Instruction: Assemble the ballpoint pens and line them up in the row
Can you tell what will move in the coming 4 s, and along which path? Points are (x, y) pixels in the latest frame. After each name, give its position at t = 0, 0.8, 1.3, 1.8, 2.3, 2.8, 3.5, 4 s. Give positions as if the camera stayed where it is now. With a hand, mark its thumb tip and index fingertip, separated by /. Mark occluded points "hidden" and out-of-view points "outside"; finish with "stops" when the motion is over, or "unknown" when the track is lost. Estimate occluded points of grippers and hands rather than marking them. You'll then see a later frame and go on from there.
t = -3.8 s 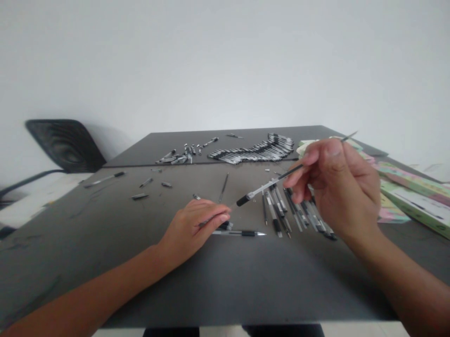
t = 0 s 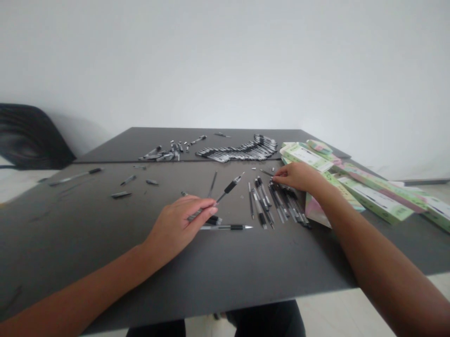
clear pen barrel with black grip: (217, 200) (219, 203) (223, 207) stops
silver cone pen tip: (272, 179) (244, 177) (244, 176) (245, 173) (244, 173) (244, 172) (243, 175) (242, 177)
left hand: (213, 208)/(216, 206) (214, 211)/(217, 209) (216, 216)/(220, 214) stops
right hand: (274, 178)/(276, 180) (242, 174)/(241, 179) (246, 174)/(242, 171) (248, 170)/(242, 168) (246, 169)/(241, 168) (245, 168)/(240, 170) (244, 171)/(233, 168) (242, 174)/(234, 172)

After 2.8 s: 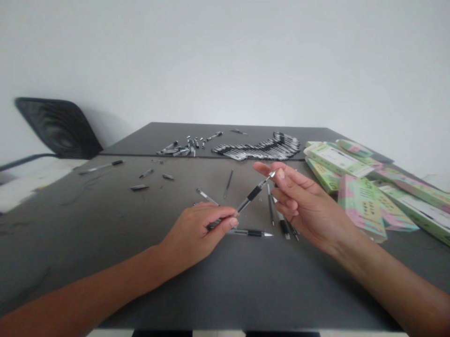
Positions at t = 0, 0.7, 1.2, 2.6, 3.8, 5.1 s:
clear pen barrel with black grip: (240, 208) (240, 208) (241, 208) (248, 219) (248, 223) (249, 229)
silver cone pen tip: (272, 174) (269, 178) (267, 179) (268, 183) (260, 184) (261, 189)
left hand: (233, 219)/(238, 217) (234, 219)/(239, 218) (234, 220)/(238, 218) (244, 231)/(250, 238) (244, 234)/(252, 245) (247, 241)/(254, 255)
right hand: (274, 170)/(266, 171) (271, 173)/(257, 169) (269, 176)/(257, 172) (265, 189)/(253, 183) (265, 187)/(244, 184) (264, 196)/(244, 188)

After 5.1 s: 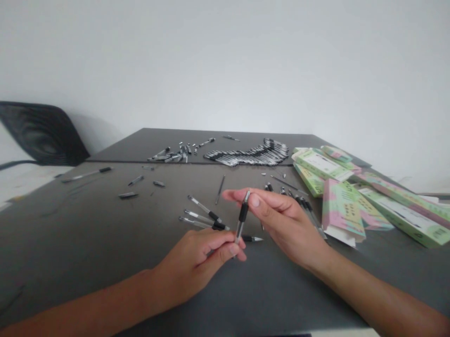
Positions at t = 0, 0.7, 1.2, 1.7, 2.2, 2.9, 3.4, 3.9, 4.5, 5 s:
clear pen barrel with black grip: (238, 234) (237, 232) (238, 228) (240, 226) (239, 226) (236, 225) (235, 224) (236, 225) (231, 220) (230, 225)
silver cone pen tip: (247, 195) (245, 194) (248, 191) (251, 191) (254, 190) (250, 187) (249, 186) (249, 189) (238, 183) (237, 186)
left hand: (237, 245)/(244, 260) (235, 244)/(242, 260) (235, 241)/(241, 255) (236, 240)/(242, 254) (235, 240)/(241, 253) (233, 237)/(239, 248) (232, 236)/(238, 246) (232, 237)/(237, 247) (232, 235)/(235, 241) (234, 239)/(234, 242)
right hand: (250, 200)/(232, 194) (244, 200)/(236, 195) (293, 166)/(286, 162) (289, 177)/(279, 177) (287, 176)/(281, 177) (287, 176)/(280, 171) (289, 177)/(288, 173) (298, 188)/(295, 185) (300, 194)/(298, 190) (304, 204)/(299, 199)

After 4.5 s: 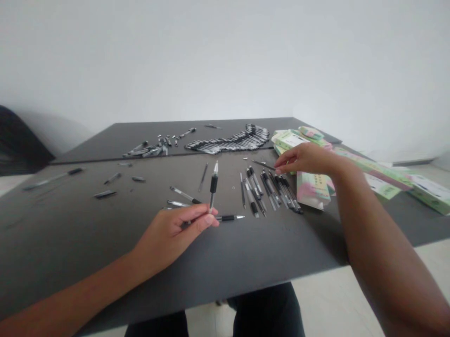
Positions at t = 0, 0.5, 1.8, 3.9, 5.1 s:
clear pen barrel with black grip: (212, 203) (212, 208) (214, 204) (165, 196) (176, 186)
silver cone pen tip: (216, 168) (215, 171) (221, 170) (176, 173) hidden
left hand: (212, 216)/(217, 221) (215, 220)/(217, 222) (213, 219)/(219, 224) (159, 203)/(174, 205) unknown
right hand: (278, 172)/(277, 169) (281, 181)/(278, 177) (259, 174)/(263, 173) (236, 142)/(238, 138) (171, 143)/(172, 143)

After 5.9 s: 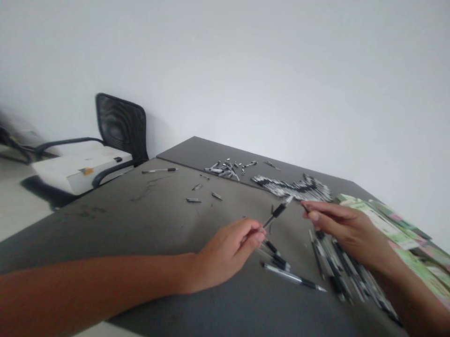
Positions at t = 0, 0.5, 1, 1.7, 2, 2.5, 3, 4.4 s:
clear pen barrel with black grip: (267, 223) (269, 239) (268, 242) (268, 246) (266, 246) (271, 245) (269, 245) (338, 214)
silver cone pen tip: (290, 199) (303, 227) hidden hidden hidden hidden hidden hidden
clear pen cap with black clip: (306, 208) (320, 232) (322, 232) (312, 240) (307, 239) (303, 239) (300, 241) (365, 199)
left hand: (261, 235)/(263, 239) (260, 245)/(264, 247) (260, 248)/(266, 249) (260, 251)/(267, 251) (259, 251)/(267, 250) (257, 250)/(265, 251) (256, 249)/(262, 251) (266, 255)/(269, 257)
right hand: (305, 213)/(299, 205) (324, 236)/(316, 230) (331, 230)/(322, 226) (319, 240)/(308, 235) (313, 238)/(306, 231) (309, 241)/(302, 234) (306, 242)/(298, 235) (325, 218)/(312, 222)

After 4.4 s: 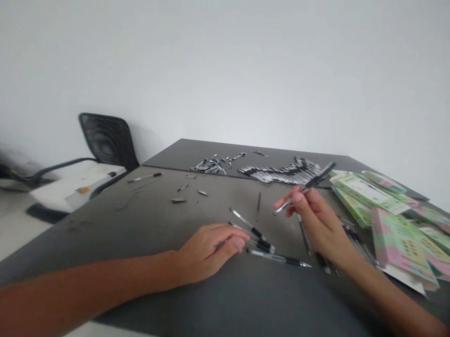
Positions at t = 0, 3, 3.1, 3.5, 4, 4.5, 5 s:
clear pen barrel with black grip: (304, 189) (311, 160) (311, 160) (311, 160) hidden hidden hidden
right hand: (292, 195)/(284, 201) (336, 152)/(327, 144) (336, 161)/(329, 150) (328, 216)/(325, 214) (345, 231)/(346, 230) (357, 245)/(359, 245) (346, 241)/(357, 249)

